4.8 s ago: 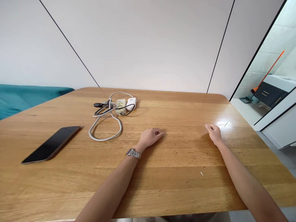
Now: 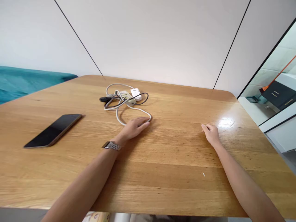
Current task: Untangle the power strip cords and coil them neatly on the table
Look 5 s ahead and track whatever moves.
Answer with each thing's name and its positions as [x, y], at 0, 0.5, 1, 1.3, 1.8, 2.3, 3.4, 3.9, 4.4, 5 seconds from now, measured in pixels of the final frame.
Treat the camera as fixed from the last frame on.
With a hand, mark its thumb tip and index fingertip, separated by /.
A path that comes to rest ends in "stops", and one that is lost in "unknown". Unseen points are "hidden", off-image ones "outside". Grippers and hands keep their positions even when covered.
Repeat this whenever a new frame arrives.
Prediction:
white power strip with gray cord: [136, 94] [136, 93] [138, 93] [136, 93] [133, 93] [133, 93] [129, 94] stops
cream power strip with black cord: [127, 97] [127, 97] [132, 99] [131, 99] [128, 102] [124, 101] [134, 112] [142, 115] [146, 115] [145, 115]
left hand: [148, 121]/[149, 118] [130, 108]/[125, 102] [96, 86]/[97, 93] [109, 87]/[105, 101] [151, 115]/[145, 123] [147, 101]/[140, 110] [145, 107]/[147, 113] [157, 123]/[154, 130] [171, 132]/[172, 133] [164, 129]/[168, 128]
right hand: [202, 125]/[204, 133] [202, 125]/[204, 133] [202, 125]/[203, 132] [200, 123]/[199, 127] [139, 128]/[144, 125] [152, 135]/[151, 139] [161, 115]/[160, 122] [167, 131]/[172, 136] [170, 137]/[178, 142] [174, 138]/[180, 146]

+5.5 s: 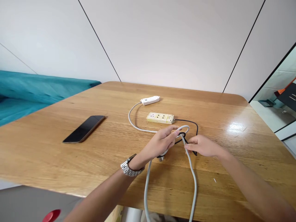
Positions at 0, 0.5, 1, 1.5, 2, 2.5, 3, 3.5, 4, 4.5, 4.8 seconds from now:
left hand: [181, 130]/[183, 132] [191, 126]/[182, 136] [181, 122]/[171, 132] [175, 133]/[164, 139] [186, 136]/[180, 133] [180, 140]/[182, 130] [184, 143]/[186, 132] [186, 151]/[182, 130] [184, 145]/[188, 136] [164, 137]/[174, 121] [166, 132]/[163, 124]
right hand: [182, 146]/[187, 153] [181, 136]/[183, 144] [174, 145]/[175, 153] [184, 136]/[185, 129] [183, 141]/[184, 135] [188, 134]/[190, 132] [188, 140]/[190, 140] [203, 125]/[203, 126] [192, 145]/[187, 150] [172, 161]/[168, 166] [181, 139]/[181, 124]

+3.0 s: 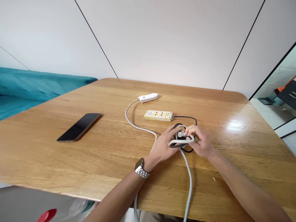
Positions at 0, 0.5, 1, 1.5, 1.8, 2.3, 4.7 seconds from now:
cream power strip with black cord: [159, 115] [158, 115] [158, 115] [158, 115] [158, 115] [158, 115] [133, 110]
left hand: [183, 141]/[185, 130] [185, 150]/[180, 129] [183, 143]/[187, 134] [162, 136]/[173, 119] [164, 131]/[161, 122] [165, 134]/[168, 128] [152, 114]/[153, 110]
right hand: [187, 138]/[189, 139] [203, 123]/[203, 124] [190, 144]/[185, 149] [170, 160]/[166, 166] [179, 137]/[180, 122] [196, 128]/[196, 128] [264, 136]/[264, 143]

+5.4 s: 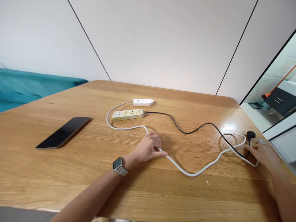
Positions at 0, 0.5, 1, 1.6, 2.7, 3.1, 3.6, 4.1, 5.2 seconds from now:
cream power strip with black cord: [128, 114] [129, 114] [128, 113] [126, 113] [130, 115] [134, 115] [130, 115] [164, 130] [168, 134]
left hand: [168, 155]/[156, 154] [162, 136]/[154, 139] [141, 124]/[136, 118] [205, 122]/[203, 110] [196, 102]/[195, 117] [212, 128]/[206, 125] [152, 83]/[156, 115] [62, 65]/[109, 115] [200, 113]/[193, 119]
right hand: [247, 147]/[253, 151] [274, 125]/[277, 128] [250, 125]/[248, 129] [202, 120]/[202, 121] [202, 110]/[199, 113] [172, 146]/[183, 135] [167, 142]/[173, 118] [189, 118]/[194, 123] [231, 101]/[200, 99]

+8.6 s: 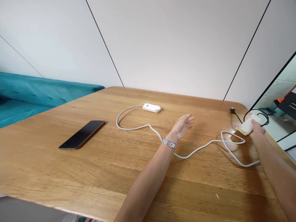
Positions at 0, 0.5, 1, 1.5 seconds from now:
cream power strip with black cord: [248, 125] [249, 132] [245, 130] [245, 130]
left hand: [192, 114]/[192, 115] [191, 115]/[193, 116] [214, 131]/[216, 124] [219, 119]/[215, 137]
right hand: [249, 119]/[256, 122] [248, 123]/[259, 126] [242, 160]/[249, 166] [232, 139]/[229, 121]

